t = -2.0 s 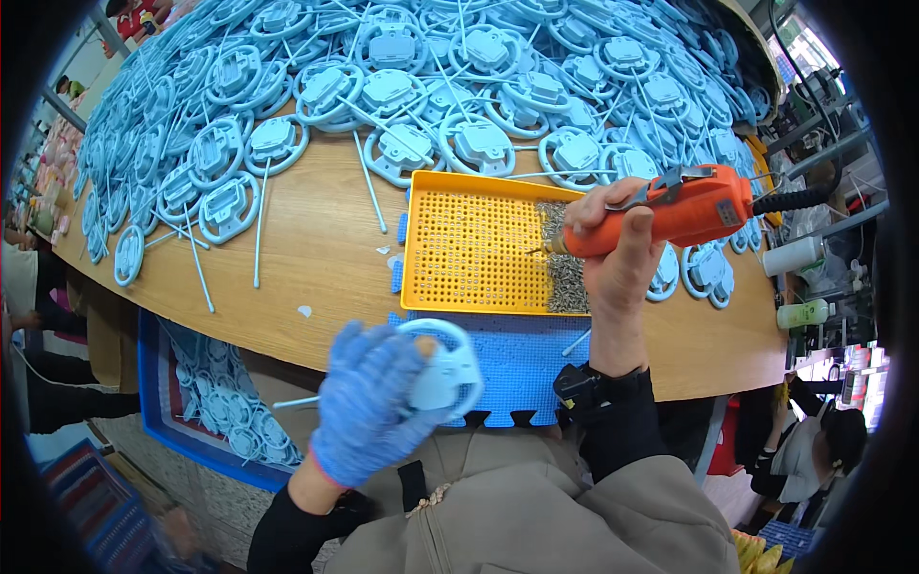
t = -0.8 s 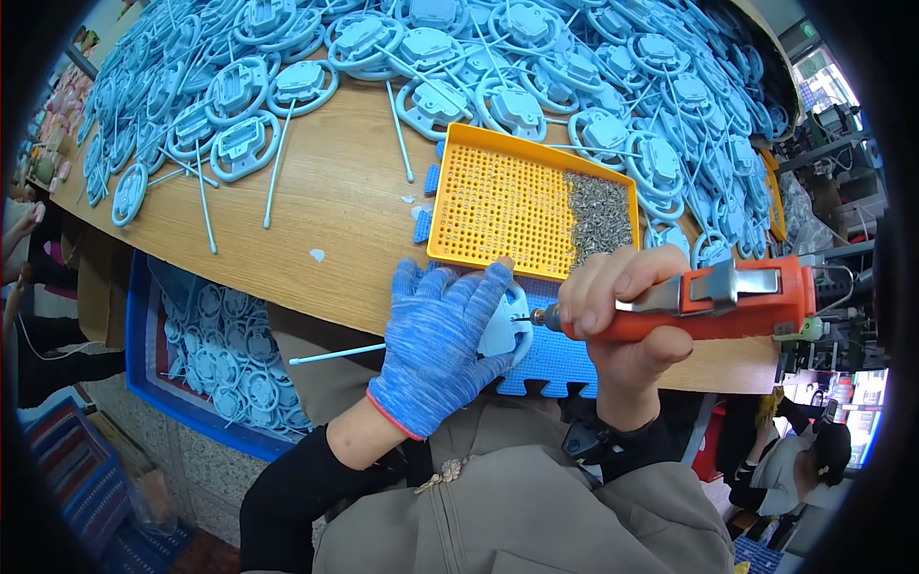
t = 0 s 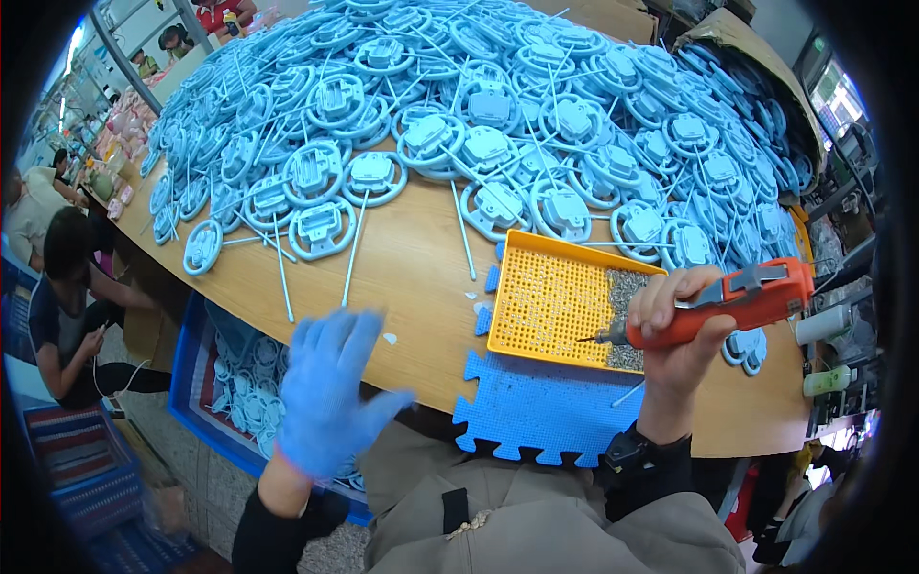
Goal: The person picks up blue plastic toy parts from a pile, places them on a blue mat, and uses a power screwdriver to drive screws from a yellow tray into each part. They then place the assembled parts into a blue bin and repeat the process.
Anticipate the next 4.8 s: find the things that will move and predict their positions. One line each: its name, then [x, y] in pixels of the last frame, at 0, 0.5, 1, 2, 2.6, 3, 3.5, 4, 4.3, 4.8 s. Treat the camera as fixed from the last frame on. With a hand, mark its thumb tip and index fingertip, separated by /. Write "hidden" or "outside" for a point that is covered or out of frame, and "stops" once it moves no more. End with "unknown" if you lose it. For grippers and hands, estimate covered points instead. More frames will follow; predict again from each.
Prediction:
orange power screwdriver: [715, 307] [708, 275] [708, 274] [729, 321] [738, 308] [734, 330] [705, 298] [715, 312] [729, 325] [733, 329]
blue toy steering wheel with stick: [429, 138] [418, 127] [443, 218] [501, 407] [501, 407] [501, 407] [507, 402] stops
left hand: [396, 384]/[371, 308] [448, 149]/[404, 119] [379, 290]/[361, 222] [566, 346]/[568, 319] [590, 333]/[593, 317] [542, 381]/[543, 351] [511, 429]/[515, 376] [540, 387]/[544, 348] [566, 348]/[567, 333] [574, 351]/[570, 345]
right hand: [737, 335]/[682, 291] [707, 285]/[673, 258] [693, 278]/[673, 256] [761, 344]/[700, 291] [773, 328]/[721, 281] [770, 364]/[709, 304] [704, 313]/[665, 277] [743, 337]/[684, 287] [761, 352]/[699, 294] [759, 364]/[697, 311]

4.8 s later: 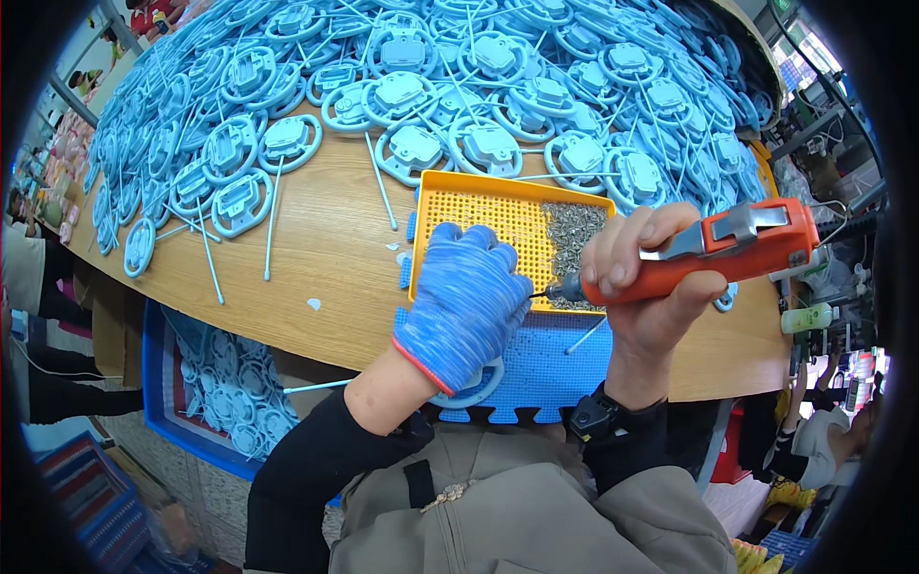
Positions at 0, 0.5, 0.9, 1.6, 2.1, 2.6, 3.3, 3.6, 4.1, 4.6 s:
orange power screwdriver: [698, 255] [689, 268] [632, 331] [584, 310] [664, 317] [700, 306] [730, 262] [717, 254] [728, 230] [721, 307]
blue toy steering wheel with stick: [401, 52] [401, 52] [401, 52] [401, 52] [401, 52] [401, 52] [401, 52] [401, 52] [369, 30] [251, 276]
left hand: [518, 299]/[512, 292] [452, 345]/[451, 330] [449, 363]/[448, 348] [452, 364]/[450, 349] [445, 369]/[446, 348] [447, 366]/[453, 344] [433, 181]/[435, 130] [417, 50]/[413, 27] [372, 47]/[370, 39] [275, 251]/[311, 168]
right hand: [736, 297]/[649, 236] [736, 305]/[641, 247] [666, 386]/[573, 312] [593, 385]/[524, 313] [701, 396]/[575, 315] [698, 389]/[594, 318] [741, 317]/[660, 262] [733, 304]/[662, 243] [727, 310]/[653, 241] [745, 358]/[679, 283]

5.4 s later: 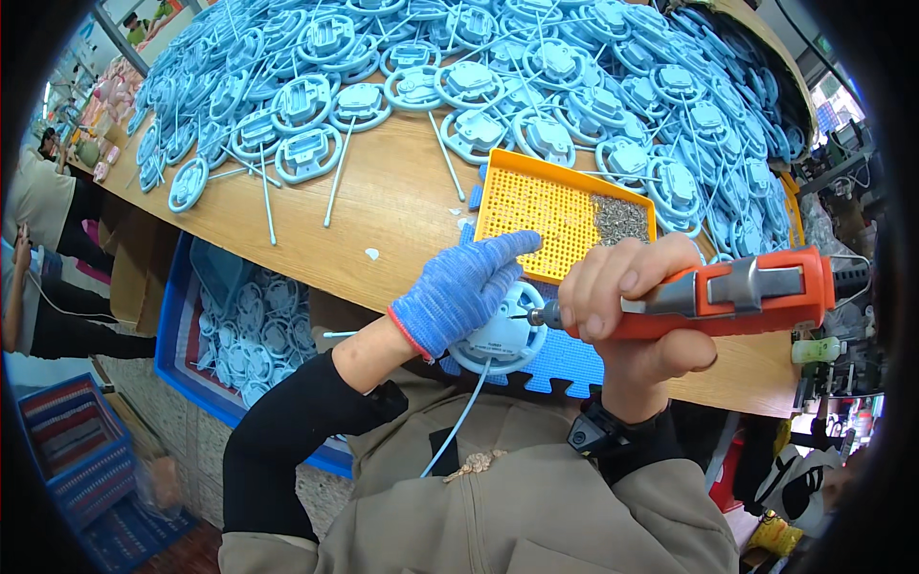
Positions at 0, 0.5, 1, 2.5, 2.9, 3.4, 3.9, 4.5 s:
orange power screwdriver: [701, 300] [681, 289] hidden hidden [735, 227] [725, 237] [712, 225] [698, 222]
blue toy steering wheel with stick: [500, 324] [493, 323] [474, 336] hidden hidden hidden hidden hidden
blue toy steering wheel with stick: [546, 139] [546, 139] [546, 139] [546, 139] [546, 139] [552, 134] [559, 129] [482, 314]
left hand: [518, 273]/[529, 243] [514, 271]/[527, 242] [475, 293]/[492, 265] [408, 265]/[404, 235] [472, 157]/[474, 118] [538, 145]/[549, 141] [563, 128]/[561, 118] [493, 324]/[499, 299]
right hand: [701, 393]/[637, 281] [622, 389]/[571, 272] unknown

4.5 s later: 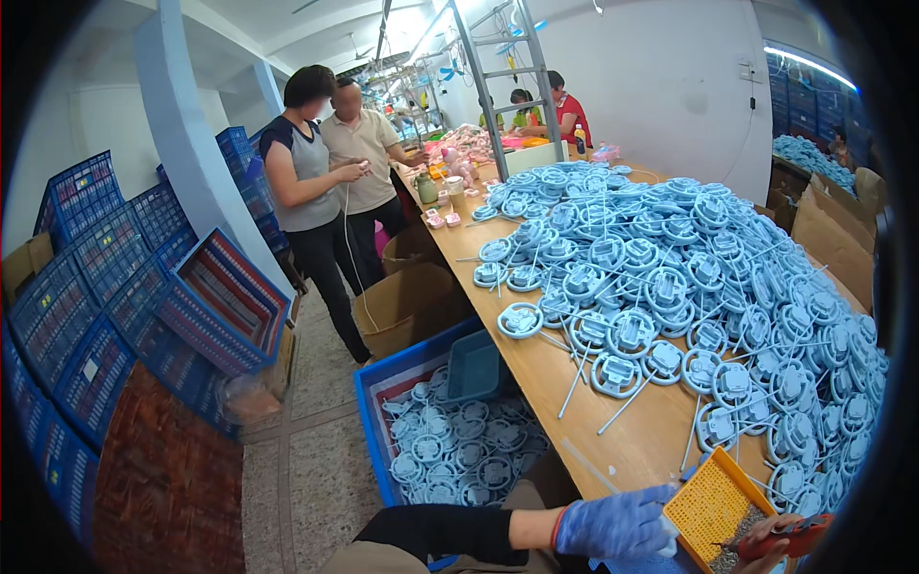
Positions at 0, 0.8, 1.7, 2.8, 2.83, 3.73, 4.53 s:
orange power screwdriver: [783, 540] [788, 521] [789, 522] [753, 558] [754, 559] [752, 560] [752, 571]
blue toy steering wheel with stick: [653, 538] [636, 540] [654, 548] [637, 556] [636, 556] [634, 557] [640, 551]
left hand: [648, 549]/[663, 537] outside/[646, 552] [630, 572]/[663, 536] [668, 530]/[670, 536] [670, 530]/[671, 537] [649, 556]/[665, 548] [643, 562]/[663, 534]

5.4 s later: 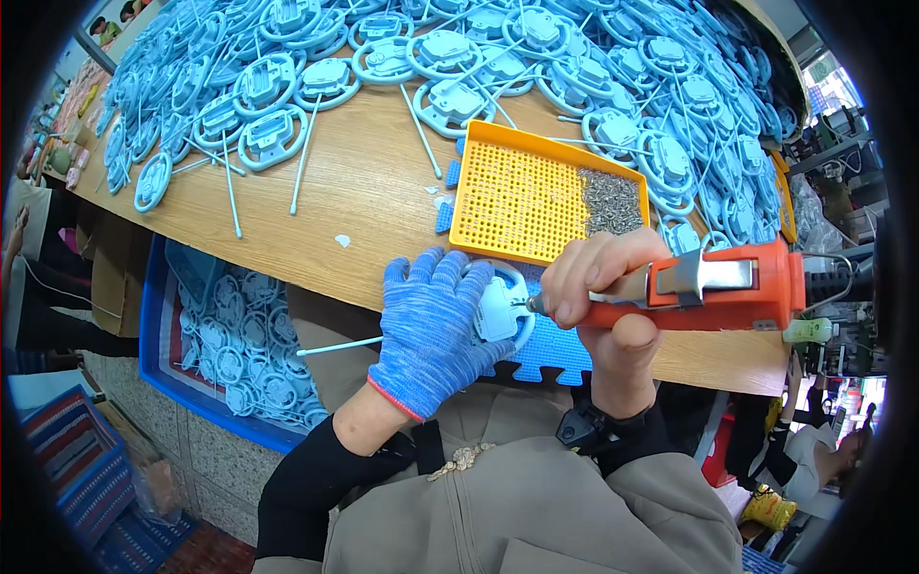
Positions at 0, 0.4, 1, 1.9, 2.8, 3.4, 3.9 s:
orange power screwdriver: [682, 291] [672, 250] [725, 182] [699, 165] [719, 174] [732, 184] [706, 274]
blue toy steering wheel with stick: [444, 53] [444, 53] [444, 53] [435, 36] [457, 69] [503, 275] [497, 325]
left hand: [506, 335]/[486, 271] [504, 328]/[484, 272] [413, 133]/[399, 67] outside [485, 72]/[485, 71] [497, 319]/[533, 301] [488, 393]/[517, 385]
right hand: [633, 360]/[600, 272] [638, 312]/[579, 250] [734, 200]/[676, 165] [698, 172]/[654, 150] [733, 195]/[677, 154] [753, 211]/[692, 159] [746, 331]/[650, 249]

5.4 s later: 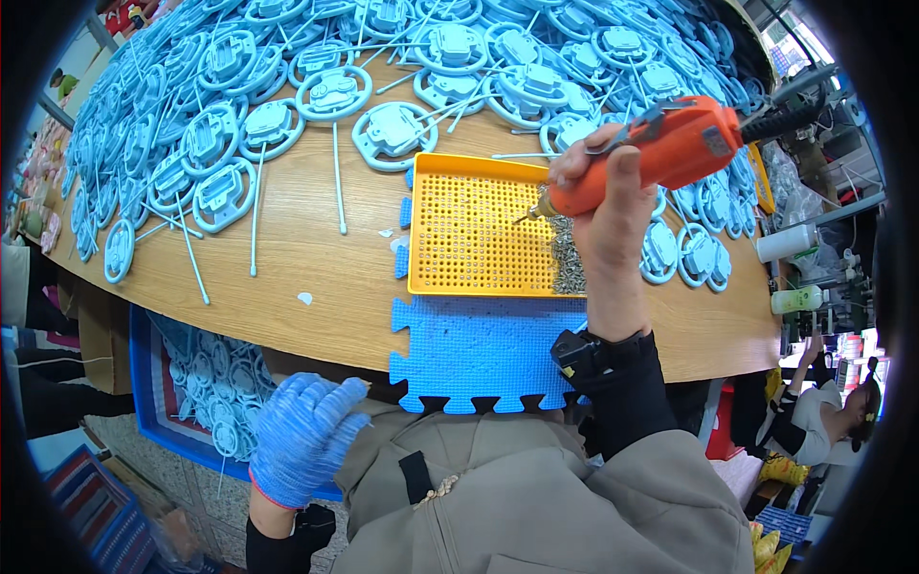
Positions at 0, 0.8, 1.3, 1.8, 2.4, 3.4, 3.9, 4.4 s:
orange power screwdriver: [643, 158] [722, 210] [730, 211] [734, 213] [729, 208] [740, 232] [707, 329] [676, 376]
blue toy steering wheel with stick: [528, 86] [528, 86] [528, 86] [535, 86] [536, 25] [473, 364] stops
left hand: [364, 418]/[359, 385] [534, 253]/[535, 242] [540, 255]/[536, 240] [541, 114]/[543, 78] [534, 25]/outside [537, 265]/[531, 249] [472, 362]/[474, 342] [472, 374]/[476, 353]
right hand: [639, 153]/[599, 141] [751, 234]/[680, 181] [751, 238]/[682, 186] [742, 241]/[690, 192] [748, 236]/[685, 187] [770, 257]/[701, 198] [737, 381]/[647, 307] [636, 454]/[594, 352]

